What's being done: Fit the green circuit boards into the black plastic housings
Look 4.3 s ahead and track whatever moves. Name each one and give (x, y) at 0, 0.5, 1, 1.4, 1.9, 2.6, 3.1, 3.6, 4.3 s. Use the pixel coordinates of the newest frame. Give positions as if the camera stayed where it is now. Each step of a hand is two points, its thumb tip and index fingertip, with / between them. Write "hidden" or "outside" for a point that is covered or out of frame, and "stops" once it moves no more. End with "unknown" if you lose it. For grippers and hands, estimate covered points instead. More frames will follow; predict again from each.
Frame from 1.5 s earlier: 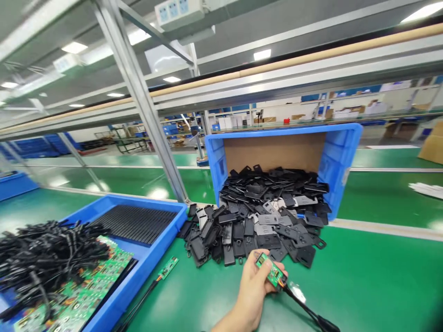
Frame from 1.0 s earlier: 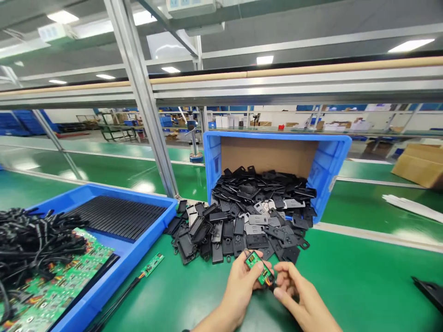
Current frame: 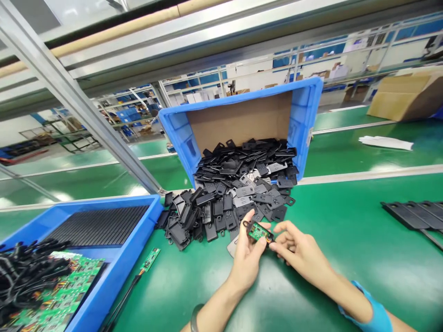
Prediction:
green circuit board with black cables: (260, 234) (270, 222) (257, 233) (257, 232) (256, 236) (254, 237) (261, 234) (263, 229) (259, 234)
left hand: (265, 234)/(253, 213) (264, 237)/(259, 219) (265, 238)/(256, 218) (263, 236)/(255, 219) (258, 229)/(255, 224) (255, 230)/(253, 226) (264, 233)/(256, 218) (265, 235)/(261, 221) (263, 233)/(259, 222)
right hand: (270, 243)/(271, 238) (284, 234)/(272, 227) (276, 249)/(261, 237) (275, 249)/(260, 239) (268, 249)/(278, 255) (268, 247)/(275, 260) (273, 242)/(266, 232) (283, 241)/(269, 227) (276, 246)/(262, 235)

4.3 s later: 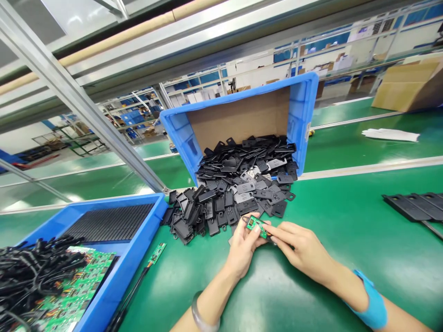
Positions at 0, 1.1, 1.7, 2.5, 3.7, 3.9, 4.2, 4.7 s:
green circuit board with black cables: (258, 227) (256, 231) (254, 227) (255, 222) (273, 240) (258, 224) (256, 221) (264, 229)
black plastic housing base: (257, 228) (255, 229) (254, 225) (255, 220) (270, 238) (257, 223) (255, 219) (263, 226)
black plastic housing cover: hidden hidden hidden (290, 225) (301, 214) (301, 214) (301, 214) (295, 220)
left hand: (261, 226)/(259, 216) (259, 227)/(256, 223) (261, 223)/(258, 223) (267, 229)/(259, 222) (288, 252)/(279, 238) (272, 233)/(262, 225) (269, 230)/(260, 221) (279, 243)/(270, 227)
right hand: (275, 238)/(261, 228) (266, 236)/(277, 248) (280, 214)/(278, 208) (292, 213)/(286, 211) (277, 227)/(277, 232) (277, 228)/(279, 235) (280, 225)/(280, 230) (289, 209)/(287, 212)

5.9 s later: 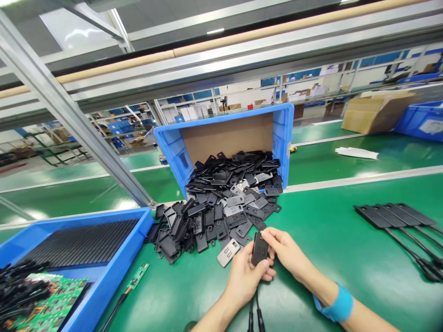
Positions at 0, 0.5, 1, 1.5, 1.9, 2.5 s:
black plastic housing base: (260, 251) (258, 236) (257, 225) (323, 218) stops
black plastic housing cover: (260, 248) (258, 234) (257, 224) (323, 216) stops
green circuit board with black cables: (138, 277) (138, 277) (131, 286) (257, 225) (258, 219) (247, 242)
black plastic housing base: hidden hidden hidden (185, 245) (190, 231) (240, 244)
left hand: (275, 259)/(269, 247) (269, 272)/(255, 230) outside/(108, 310) (190, 247)/(190, 237) (199, 225)/(199, 226) (242, 242)/(240, 226)

